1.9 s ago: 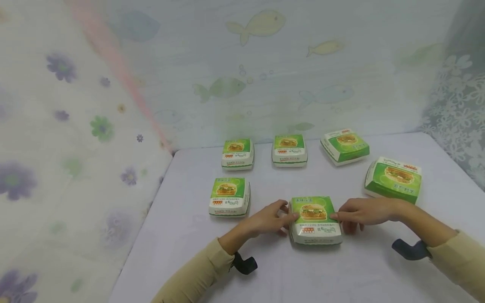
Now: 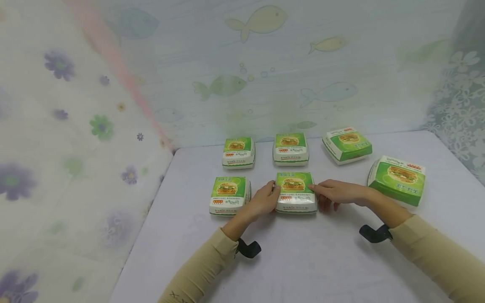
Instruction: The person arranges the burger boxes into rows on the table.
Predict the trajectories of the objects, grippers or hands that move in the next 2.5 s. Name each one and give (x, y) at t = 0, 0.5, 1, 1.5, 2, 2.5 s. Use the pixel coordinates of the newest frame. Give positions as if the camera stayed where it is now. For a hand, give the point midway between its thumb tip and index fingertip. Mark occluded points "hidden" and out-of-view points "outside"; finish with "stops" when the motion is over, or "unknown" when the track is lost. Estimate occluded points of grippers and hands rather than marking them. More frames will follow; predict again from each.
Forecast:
left hand: (275, 183) (275, 184) (274, 179) (291, 166) (304, 160) (321, 148)
right hand: (311, 196) (311, 196) (316, 198) (336, 197) (357, 180) (368, 154)

